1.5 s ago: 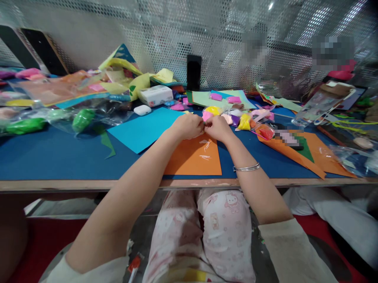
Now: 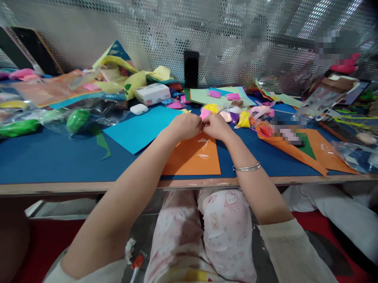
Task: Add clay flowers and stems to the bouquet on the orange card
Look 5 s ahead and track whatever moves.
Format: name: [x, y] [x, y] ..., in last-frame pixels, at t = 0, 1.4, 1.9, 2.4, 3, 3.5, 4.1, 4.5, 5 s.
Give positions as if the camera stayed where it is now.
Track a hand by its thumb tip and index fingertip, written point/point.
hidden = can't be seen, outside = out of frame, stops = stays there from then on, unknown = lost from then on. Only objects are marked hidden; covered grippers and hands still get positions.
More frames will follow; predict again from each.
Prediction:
small clay flower with stem: hidden [201, 120] hidden hidden [191, 121] [192, 119] [192, 118] [195, 119] [195, 120]
left hand: [199, 124]/[195, 127] [194, 118]/[201, 119] [194, 123]/[196, 124] [193, 124]/[195, 124] [191, 124]/[194, 125] [192, 120]/[196, 119] [194, 120]/[198, 119] stops
right hand: [205, 128]/[203, 131] [204, 120]/[202, 124] [209, 117]/[206, 122] [209, 118]/[207, 124] [208, 118]/[206, 124] [202, 121]/[198, 120] [203, 123]/[197, 123] stops

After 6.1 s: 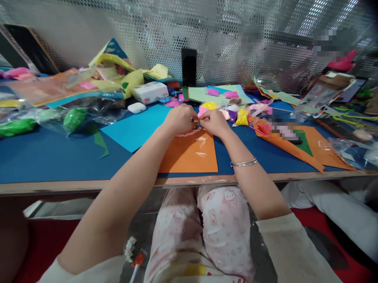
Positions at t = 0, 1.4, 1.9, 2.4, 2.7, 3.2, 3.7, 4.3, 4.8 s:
right hand: [202, 121]/[196, 122] [199, 121]/[195, 122] [199, 122]/[198, 129] stops

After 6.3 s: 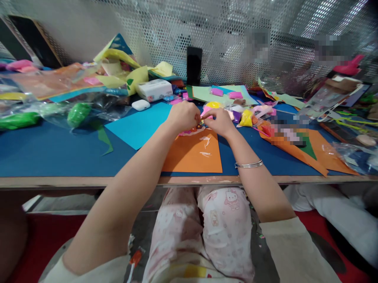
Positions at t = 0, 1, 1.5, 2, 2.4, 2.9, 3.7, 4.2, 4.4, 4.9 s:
left hand: [196, 119]/[197, 119] [199, 125]/[197, 124] [196, 123]/[196, 122] [197, 121]/[197, 121] [197, 123]/[196, 121] [202, 124]/[197, 124] [202, 124]/[197, 124] [200, 127]/[198, 124] stops
right hand: [206, 121]/[199, 119] [207, 124]/[202, 127] [206, 123]/[201, 126] [207, 120]/[204, 126] [207, 120]/[208, 126] [207, 122]/[208, 127] [208, 123]/[207, 128] [206, 123]/[202, 126] stops

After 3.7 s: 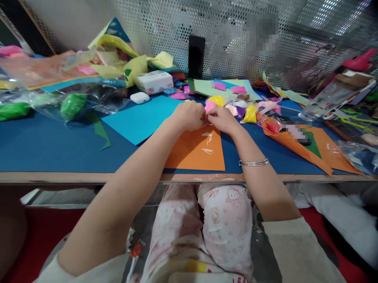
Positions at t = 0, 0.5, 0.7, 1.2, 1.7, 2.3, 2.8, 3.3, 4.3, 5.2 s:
left hand: [205, 120]/[199, 119] [202, 122]/[200, 119] [202, 122]/[201, 119] [202, 122]/[201, 119] [201, 122]/[201, 119] [204, 120]/[201, 117] [200, 113]/[201, 112] [205, 109]/[206, 109] [201, 108]/[201, 111] [201, 112]/[203, 112]
right hand: [211, 118]/[210, 124] [208, 119]/[204, 122] [208, 118]/[204, 122] [209, 119]/[204, 122] [209, 118]/[204, 122] [210, 118]/[203, 119] [208, 111]/[204, 112] [211, 113]/[205, 112] stops

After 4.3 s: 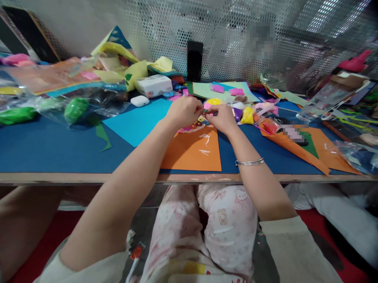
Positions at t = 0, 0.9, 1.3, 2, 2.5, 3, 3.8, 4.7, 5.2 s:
left hand: [198, 110]/[199, 113] [199, 113]/[201, 114] [199, 113]/[202, 114] [199, 113]/[201, 114] [198, 117]/[199, 118] [201, 116]/[200, 118] [201, 116]/[201, 117] [201, 118]/[199, 120] [202, 120]/[200, 119]

